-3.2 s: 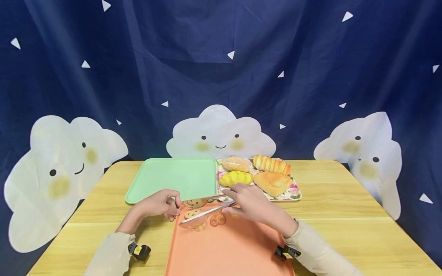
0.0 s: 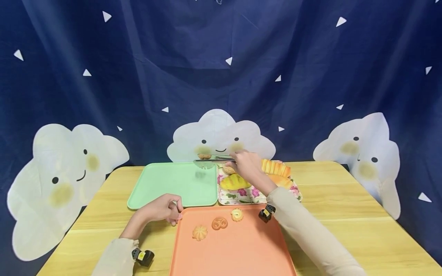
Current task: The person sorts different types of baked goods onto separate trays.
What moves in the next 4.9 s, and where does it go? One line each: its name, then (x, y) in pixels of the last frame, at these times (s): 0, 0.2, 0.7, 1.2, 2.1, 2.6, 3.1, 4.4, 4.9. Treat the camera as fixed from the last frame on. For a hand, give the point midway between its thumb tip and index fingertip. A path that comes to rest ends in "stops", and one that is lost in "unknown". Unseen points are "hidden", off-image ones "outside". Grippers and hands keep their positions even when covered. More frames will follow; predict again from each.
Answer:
metal tongs: (216, 159) (214, 160) (212, 164) (213, 165) (216, 157) (227, 151) (233, 153) (215, 209) (214, 213)
round smiley-face cookie: (204, 161) (202, 161) (202, 164) (202, 165) (201, 170) stops
right hand: (227, 164) (224, 165) (223, 170) (222, 170) (224, 159) (240, 153) (250, 156) (227, 201) (225, 204)

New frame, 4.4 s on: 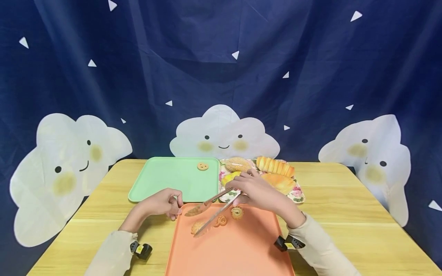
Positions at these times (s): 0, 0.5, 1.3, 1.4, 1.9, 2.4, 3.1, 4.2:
flower-shaped cookie: (198, 228) (198, 228) (198, 228) (198, 228) (197, 229) (196, 226) (191, 224) (192, 221)
right hand: (228, 199) (226, 202) (226, 204) (226, 204) (226, 205) (225, 201) (229, 195) (219, 204)

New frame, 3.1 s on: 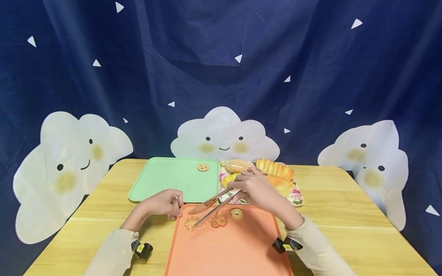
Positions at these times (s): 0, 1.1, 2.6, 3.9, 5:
metal tongs: (215, 203) (208, 210) (211, 163) (198, 170) (212, 173)
flower-shaped cookie: (191, 224) (192, 221) (194, 165) (179, 173) (178, 172)
right hand: (230, 196) (220, 204) (221, 161) (210, 167) (223, 176)

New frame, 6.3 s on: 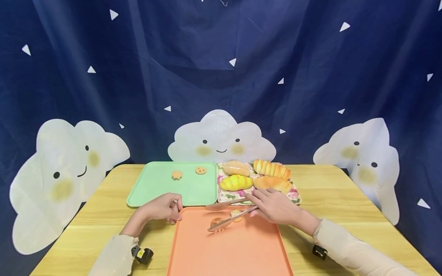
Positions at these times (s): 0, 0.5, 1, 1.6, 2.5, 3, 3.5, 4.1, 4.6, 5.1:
metal tongs: (234, 210) (234, 210) (232, 208) (231, 209) (221, 195) (213, 179) (207, 173) (202, 176) stops
brown pretzel-shaped cookie: (218, 223) (218, 221) (216, 216) (215, 215) (205, 200) (197, 181) (192, 176) (190, 178) stops
right hand: (247, 205) (249, 204) (246, 205) (245, 205) (236, 194) (224, 178) (216, 174) (212, 178) stops

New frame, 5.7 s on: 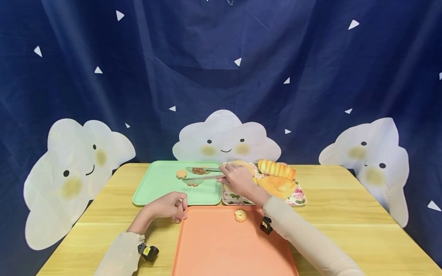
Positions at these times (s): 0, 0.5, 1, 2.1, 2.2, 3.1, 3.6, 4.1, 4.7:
metal tongs: (208, 174) (225, 180) (253, 196) (257, 208) (257, 208) (255, 208) (252, 207) (248, 205) (245, 202)
pale ring cookie: (240, 215) (240, 215) (240, 215) (240, 215) (240, 215) (240, 214) (236, 212) (233, 209) (228, 205)
right hand: (217, 176) (238, 180) (268, 195) (272, 204) (272, 205) (269, 205) (265, 205) (265, 201) (260, 200)

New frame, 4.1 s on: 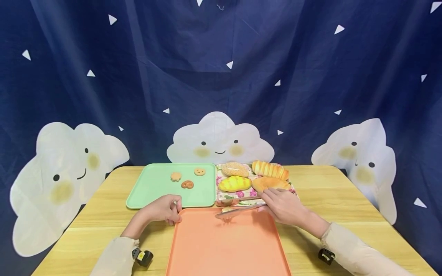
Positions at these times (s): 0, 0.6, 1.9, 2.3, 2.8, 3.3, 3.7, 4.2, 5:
metal tongs: (242, 205) (238, 202) (219, 175) (215, 172) (213, 176) (213, 177) (212, 177) (214, 175) (260, 162)
pale ring cookie: (227, 210) (222, 206) (204, 178) (200, 173) (201, 179) (201, 182) (201, 185) stops
right hand: (258, 201) (253, 200) (233, 176) (227, 173) (225, 176) (224, 177) (222, 178) (226, 176) (274, 167)

